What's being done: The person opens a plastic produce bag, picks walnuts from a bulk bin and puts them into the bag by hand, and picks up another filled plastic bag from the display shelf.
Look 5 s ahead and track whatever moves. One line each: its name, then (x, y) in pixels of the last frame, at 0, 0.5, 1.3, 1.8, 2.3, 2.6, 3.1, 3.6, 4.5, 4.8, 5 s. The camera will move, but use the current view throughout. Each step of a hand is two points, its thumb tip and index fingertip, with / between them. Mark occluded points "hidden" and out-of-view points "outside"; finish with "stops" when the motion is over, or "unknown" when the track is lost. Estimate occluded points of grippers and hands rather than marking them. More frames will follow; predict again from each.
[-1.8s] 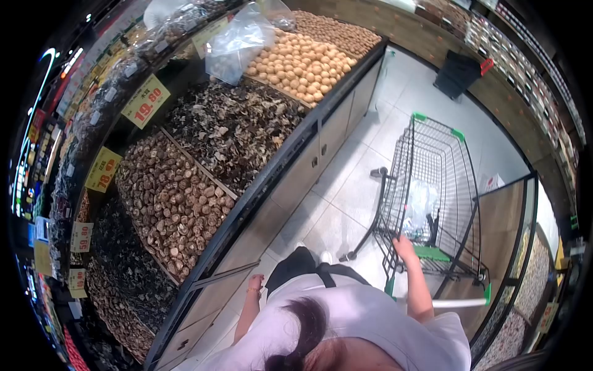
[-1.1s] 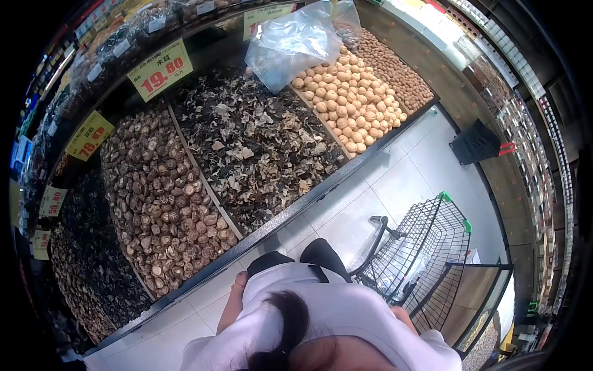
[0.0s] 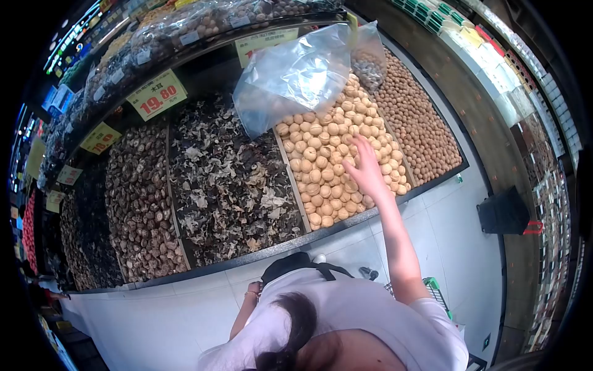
empty clear plastic bags: (292, 79) (291, 80) (272, 130) (258, 164) (219, 200) (181, 278) outside (353, 353) (349, 368) hidden hidden
left hand: (258, 278)/(261, 281) (245, 287)/(250, 285) (241, 194)/(233, 182) (233, 207)/(214, 189) (207, 230)/(199, 221) (183, 320)/(178, 313) outside (359, 368)/(372, 365) (335, 363)/(336, 366) (306, 358)/(304, 357) (223, 351)/(212, 340)
right hand: (346, 161)/(352, 141) (315, 104)/(314, 97) (326, 113)/(323, 101) (296, 147)/(285, 151) (310, 149)/(302, 148) (313, 152)/(304, 149) (236, 214)/(231, 218) (227, 286)/(223, 287) (252, 276)/(248, 280) (290, 210)/(282, 213) (304, 175)/(296, 177)

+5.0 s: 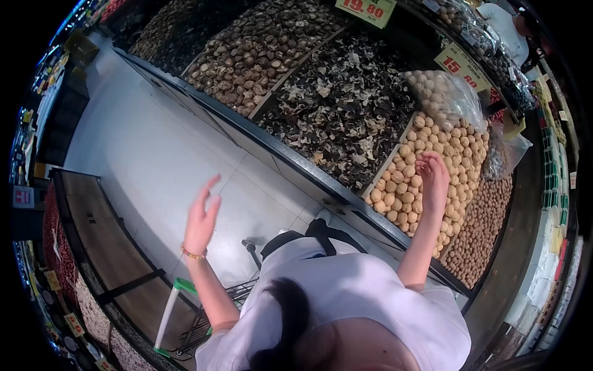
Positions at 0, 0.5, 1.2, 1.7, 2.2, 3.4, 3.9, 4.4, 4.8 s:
clear plastic bag of walnuts: (445, 98) (445, 98) (442, 97) (445, 93) (407, 65) (391, 84) (381, 96) (393, 99) (401, 105)
handful of walnuts: hidden hidden hidden hidden hidden hidden hidden (447, 120) (470, 166)
right hand: (431, 158)/(424, 153) (480, 161)/(475, 154) (474, 112)/(488, 110) (475, 72)/(474, 70) (459, 26)/(455, 25) (451, 94)/(446, 86) (385, 98)/(386, 90) (452, 122)/(454, 121) (472, 168)/(471, 163)

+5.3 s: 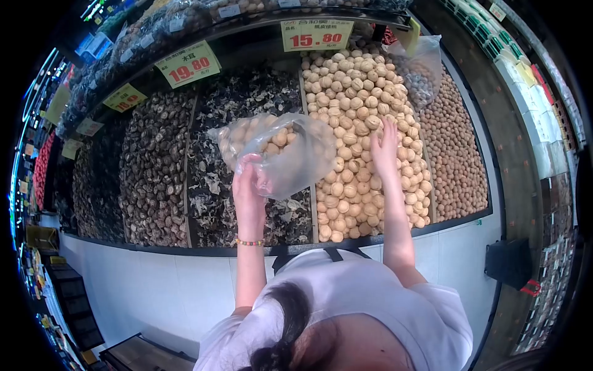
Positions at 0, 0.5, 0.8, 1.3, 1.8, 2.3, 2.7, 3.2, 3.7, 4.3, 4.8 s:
clear plastic bag of walnuts: (273, 151) (267, 154) (262, 153) (260, 152) (257, 157) (266, 155) (272, 155) (268, 155) (264, 157) (260, 156) (257, 156)
handful of walnuts: hidden hidden hidden hidden (346, 127) (389, 129) hidden hidden hidden hidden hidden
left hand: (251, 164)/(259, 155) (271, 179)/(261, 156) (280, 181)/(273, 158) (290, 183)/(283, 157) (264, 174)/(257, 151) (273, 172)/(262, 149) (281, 171)/(269, 149) (289, 177)/(270, 153) (280, 180)/(264, 155) (278, 178)/(266, 153) (274, 179)/(265, 155)
right hand: (375, 134)/(379, 119) (280, 157)/(271, 141) (280, 167)/(277, 159) (275, 172)/(277, 167) (355, 127)/(355, 114) (388, 135)/(395, 121) (370, 140)/(370, 125) (296, 153)/(287, 146) (286, 146)/(277, 133) (293, 148)/(281, 134) (283, 149)/(282, 140)

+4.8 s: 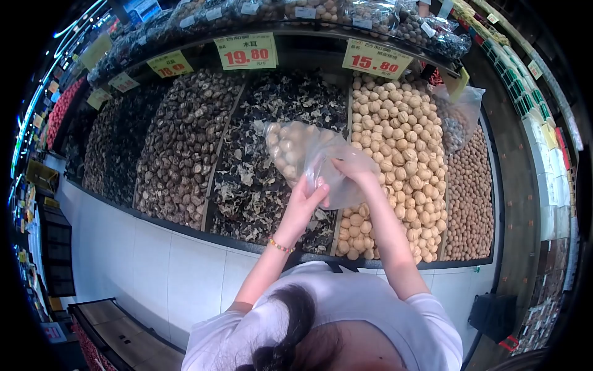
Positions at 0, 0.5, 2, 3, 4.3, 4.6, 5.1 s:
clear plastic bag of walnuts: (315, 160) (314, 161) (307, 137) (307, 136) (313, 148) (315, 146) (317, 151)
handful of walnuts: hidden (337, 158) (409, 148) hidden hidden hidden hidden
left hand: (329, 186)/(320, 161) (327, 185)/(320, 160) (312, 170)/(313, 149) (316, 171)/(320, 154) (333, 202)/(336, 202) (332, 193)/(338, 197) (333, 201)/(336, 187)
right hand: (330, 160)/(330, 151) (338, 153)/(339, 154) (412, 145)/(415, 145) (369, 151)/(369, 136) (323, 167)/(320, 154) (326, 172)/(324, 159) (323, 167)/(322, 154)

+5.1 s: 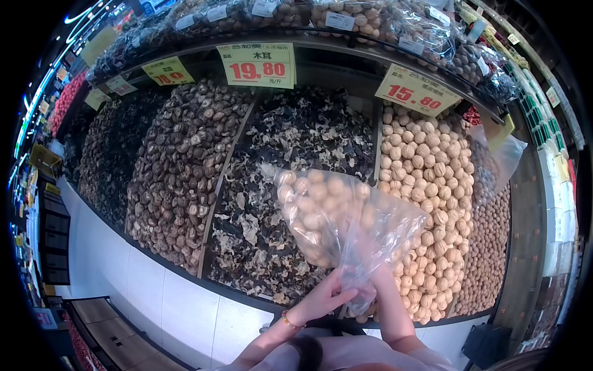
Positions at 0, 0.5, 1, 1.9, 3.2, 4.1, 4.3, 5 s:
clear plastic bag of walnuts: (341, 223) (343, 230) (360, 238) (429, 308) (381, 368) outside outside (383, 370)
handful of walnuts: hidden (373, 240) (450, 246) (450, 256) hidden hidden hidden hidden
handful of walnuts: hidden hidden hidden hidden hidden hidden outside (468, 228)
left hand: (354, 291)/(359, 271) (349, 292)/(355, 275) (338, 273)/(339, 261) (326, 345)/(356, 356) outside outside outside outside
right hand: (345, 236)/(345, 221) (363, 243)/(366, 224) (447, 254)/(456, 243) (447, 267)/(462, 252) outside/(346, 362) (356, 368)/(352, 352) outside (472, 226)/(476, 216)

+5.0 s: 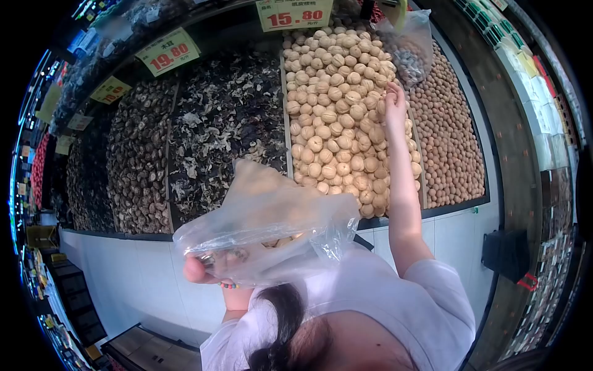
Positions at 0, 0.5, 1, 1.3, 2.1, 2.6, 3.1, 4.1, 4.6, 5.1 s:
clear plastic bag of walnuts: (269, 223) (265, 218) (250, 224) (236, 235) (238, 247) (265, 236) (259, 241) (260, 242) (258, 245) (255, 227)
left hand: (177, 259)/(201, 245) (175, 263)/(202, 240) (200, 266)/(226, 229) (235, 279)/(243, 252) (227, 312)/(232, 273) (245, 298)/(240, 262) (201, 282)/(206, 250) (185, 269)/(197, 243) (186, 292)/(191, 255) (227, 269)/(230, 230)
right hand: (387, 92)/(388, 83) (388, 113)/(396, 100) (284, 238)/(271, 237) (269, 259)/(257, 254) (263, 275)/(248, 268) (267, 272)/(252, 262) (264, 269)/(248, 257) (390, 104)/(393, 97) (329, 118)/(324, 103) (284, 222)/(282, 221)

